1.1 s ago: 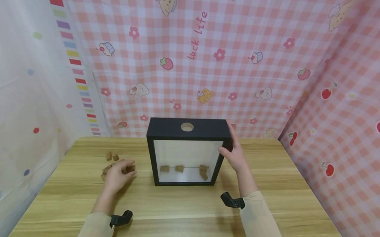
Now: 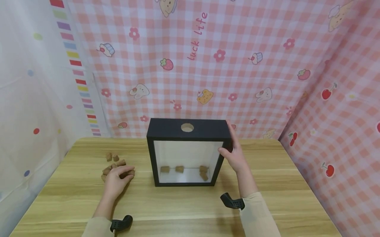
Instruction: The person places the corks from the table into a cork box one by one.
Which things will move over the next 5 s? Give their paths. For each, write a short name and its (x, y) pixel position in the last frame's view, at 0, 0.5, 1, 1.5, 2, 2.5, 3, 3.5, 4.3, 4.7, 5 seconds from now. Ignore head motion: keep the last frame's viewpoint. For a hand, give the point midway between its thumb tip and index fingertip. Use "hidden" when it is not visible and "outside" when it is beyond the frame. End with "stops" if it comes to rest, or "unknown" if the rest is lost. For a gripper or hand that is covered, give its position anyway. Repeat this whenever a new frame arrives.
brown cork: (131, 172) (132, 172) (135, 160) (131, 142) (146, 127) (177, 122) (188, 121) (186, 173) stops
left hand: (135, 169) (136, 168) (137, 157) (131, 138) (146, 125) (178, 120) (188, 120) (190, 119) (139, 130) (121, 151) (113, 160)

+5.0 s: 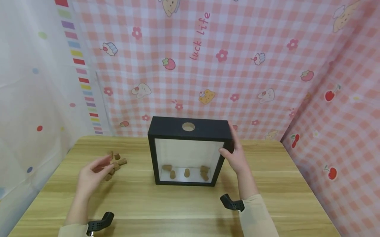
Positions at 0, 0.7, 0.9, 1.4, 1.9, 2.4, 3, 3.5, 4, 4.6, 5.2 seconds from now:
brown cork: (108, 177) (108, 177) (107, 176) (106, 177) (102, 176) (99, 176) (114, 156) (143, 125) (176, 117) (187, 123) (189, 126)
left hand: (115, 159) (110, 170) (110, 172) (110, 172) (106, 173) (104, 174) (115, 154) (144, 127) (178, 117) (191, 121) (193, 121)

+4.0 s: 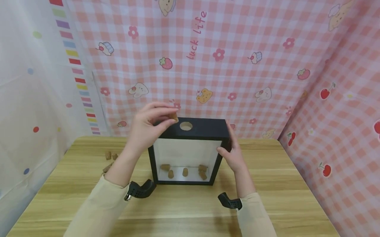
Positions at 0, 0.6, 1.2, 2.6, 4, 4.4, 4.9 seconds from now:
brown cork: (173, 117) (185, 122) (186, 125) (179, 172) stops
left hand: (175, 116) (189, 120) (191, 120) (120, 148) (109, 173) (110, 175) (111, 176)

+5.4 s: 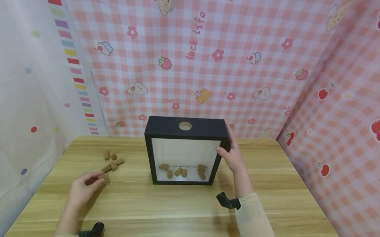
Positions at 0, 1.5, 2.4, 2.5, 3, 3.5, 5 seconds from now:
brown cork: (104, 177) (142, 127) (183, 121) (184, 122) (186, 124) hidden hidden
left hand: (107, 173) (142, 127) (183, 118) (184, 118) (187, 119) (179, 118) (111, 155)

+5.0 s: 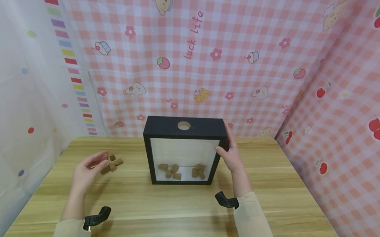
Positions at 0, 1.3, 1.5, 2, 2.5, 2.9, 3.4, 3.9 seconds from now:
brown cork: (105, 170) (105, 170) (105, 169) (105, 172) (104, 175) (109, 167) (122, 138) (148, 123)
left hand: (109, 155) (111, 166) (110, 167) (111, 168) (111, 169) (115, 164) (126, 138) (151, 124)

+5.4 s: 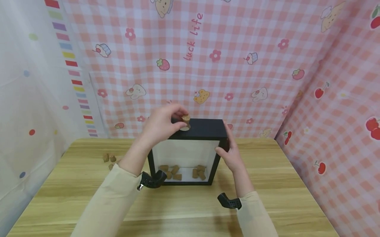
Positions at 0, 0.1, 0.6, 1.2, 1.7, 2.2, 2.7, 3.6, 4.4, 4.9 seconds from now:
brown cork: (111, 167) (111, 167) (111, 167) (111, 167) (111, 167) (111, 167) (113, 167) (117, 171) (120, 174) (122, 175)
left hand: (187, 120) (187, 120) (185, 120) (145, 127) (125, 146) (118, 158) (117, 163) (119, 167) (122, 170) (125, 171)

